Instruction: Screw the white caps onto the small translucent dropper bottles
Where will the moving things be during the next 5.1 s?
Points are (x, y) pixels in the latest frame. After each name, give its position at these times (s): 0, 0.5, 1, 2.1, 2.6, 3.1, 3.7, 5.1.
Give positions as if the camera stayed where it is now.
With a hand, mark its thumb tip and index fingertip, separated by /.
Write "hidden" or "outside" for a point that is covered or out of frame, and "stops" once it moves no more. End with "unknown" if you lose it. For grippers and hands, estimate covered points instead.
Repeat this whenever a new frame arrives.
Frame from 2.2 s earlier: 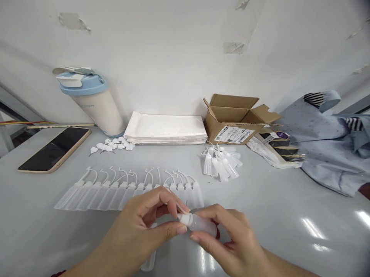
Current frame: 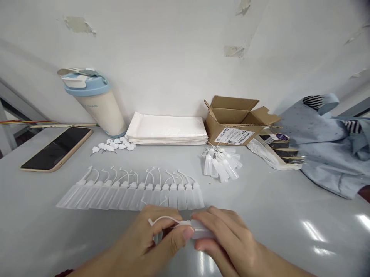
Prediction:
translucent dropper bottle with white cap: (198, 229) (195, 233) (199, 236) (198, 238) (198, 235) (201, 249) (242, 150) hidden
left hand: (190, 226)/(170, 257) (188, 239)/(185, 250) (191, 235)/(180, 252) (183, 240)/(179, 255) (194, 249)/(180, 255) (194, 256)/(182, 264) (122, 155)/(128, 155) (129, 155)/(134, 151)
right hand: (201, 246)/(192, 223) (197, 228)/(201, 254) (202, 255)/(191, 229) (193, 252)/(184, 248) (197, 235)/(188, 239) (197, 227)/(209, 264) (244, 156)/(241, 151) outside/(147, 254)

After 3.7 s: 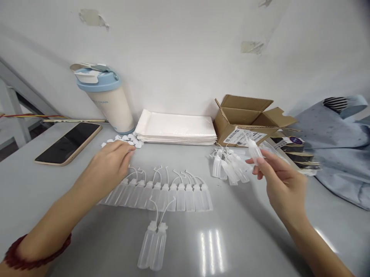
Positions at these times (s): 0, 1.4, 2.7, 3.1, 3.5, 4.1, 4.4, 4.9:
translucent dropper bottle: (159, 248) (160, 248) (194, 242) (193, 246) (197, 232) (203, 235) (206, 234) (206, 239)
white needle-tip cap: hidden (138, 151) (172, 208) (186, 225) (186, 225) (194, 230) (194, 227) (195, 232)
left hand: (131, 152)/(136, 152) (138, 153)/(142, 149) (174, 211)/(178, 209) (188, 229)/(187, 227) (189, 230)/(183, 230) (194, 233)/(197, 235) (199, 226)/(196, 229) (199, 236)/(200, 235)
right hand: (258, 160)/(254, 154) outside/(155, 254) (196, 262)/outside (190, 276)/outside (199, 245)/(203, 247) (210, 238)/(214, 235) (205, 242)/(210, 243) (211, 236)/(214, 234)

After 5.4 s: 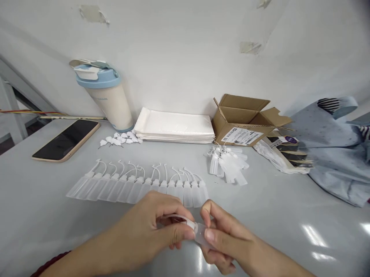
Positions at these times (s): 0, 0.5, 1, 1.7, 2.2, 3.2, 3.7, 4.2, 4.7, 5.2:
translucent dropper bottle: (203, 235) (202, 230) (206, 220) (208, 220) (207, 222) (238, 155) hidden hidden hidden hidden
translucent dropper bottle: (142, 248) (142, 248) (142, 248) (142, 248) (142, 248) (142, 248) (142, 248) (142, 248) (152, 228) (184, 210)
white needle-tip cap: (192, 226) (192, 222) (193, 215) (193, 216) (196, 223) hidden hidden hidden hidden hidden
white needle-tip cap: hidden hidden hidden hidden hidden hidden hidden (130, 146) (135, 147) (154, 172)
left hand: (195, 230)/(193, 237) (196, 219)/(187, 239) (195, 210)/(175, 238) (196, 220)/(185, 239) (194, 227)/(180, 246) (121, 142)/(124, 143) (128, 147)/(136, 146) (134, 148)/(132, 144) (138, 148)/(135, 146) (158, 172)/(140, 173)
right hand: (205, 230)/(210, 231) (208, 225)/(213, 230) (208, 225)/(198, 218) (211, 231)/(198, 212) (211, 215)/(198, 222) (245, 157)/(241, 150) (233, 178)/(225, 168) (200, 231)/(181, 221) (136, 253)/(149, 246) (191, 225)/(180, 231)

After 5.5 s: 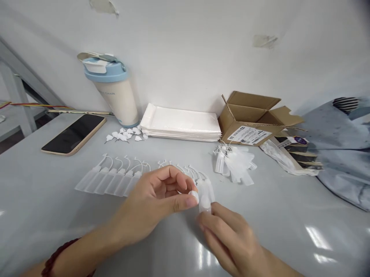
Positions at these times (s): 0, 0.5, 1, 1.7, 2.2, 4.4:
translucent dropper bottle: (205, 209) (206, 220) (204, 214) (209, 210) (207, 215) (205, 230)
white needle-tip cap: (194, 198) (199, 204) (195, 203) (196, 200) (192, 209) hidden
left hand: (197, 197)/(183, 194) (201, 204)/(189, 202) (196, 202)/(180, 196) (197, 206)/(190, 221) (198, 216)/(189, 222) unknown
right hand: (211, 222)/(198, 229) (211, 226)/(194, 224) (216, 223)/(203, 231) (216, 219)/(209, 221) (223, 223)/(208, 227) (210, 241)/(211, 241)

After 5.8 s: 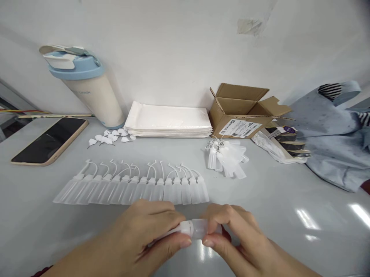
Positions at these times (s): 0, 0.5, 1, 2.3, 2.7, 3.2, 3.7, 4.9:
translucent dropper bottle: (201, 229) (201, 230) (204, 227) (205, 223) (202, 215) (204, 217) (234, 160) hidden
white needle-tip cap: (186, 228) (187, 228) (190, 227) (189, 221) (187, 214) (187, 215) (223, 153) hidden
left hand: (183, 233)/(176, 246) (182, 233)/(174, 249) (190, 233)/(184, 240) (187, 227)/(178, 243) (188, 219)/(185, 230) (186, 221)/(183, 234) (156, 168)/(153, 183) (130, 149)/(130, 146)
right hand: (205, 235)/(210, 241) (206, 233)/(210, 237) (207, 222)/(211, 230) (201, 223)/(193, 231) (209, 218)/(195, 206) (200, 227)/(190, 210) (235, 167)/(227, 153) (217, 185)/(208, 183)

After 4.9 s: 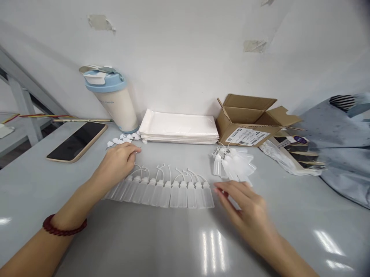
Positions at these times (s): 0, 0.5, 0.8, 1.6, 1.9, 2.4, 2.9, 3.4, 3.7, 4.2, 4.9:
translucent dropper bottle: (208, 196) (208, 195) (209, 195) (214, 193) (207, 208) (208, 210) (206, 224) (208, 211) (210, 222) (207, 221) (211, 219)
white needle-tip cap: hidden (146, 153) (150, 156) (177, 183) (190, 196) (192, 202) (193, 214) (194, 205) (195, 213) (194, 214) (193, 218)
left hand: (142, 152)/(142, 149) (147, 154)/(145, 154) (151, 157)/(148, 157) (181, 183)/(167, 178) (194, 201)/(177, 195) (196, 203)/(180, 191) (196, 219)/(175, 198) (197, 208)/(195, 207) (192, 214)/(199, 213) (196, 215)/(196, 214) (189, 219)/(198, 220)
right hand: (222, 191)/(213, 188) (210, 195)/(213, 200) (209, 193)/(217, 208) (215, 197)/(215, 203) (210, 214)/(210, 212) (209, 219)/(205, 210) (209, 223)/(197, 237) (207, 221)/(202, 209) (211, 216)/(201, 227) (208, 219)/(199, 223) (215, 229)/(208, 212)

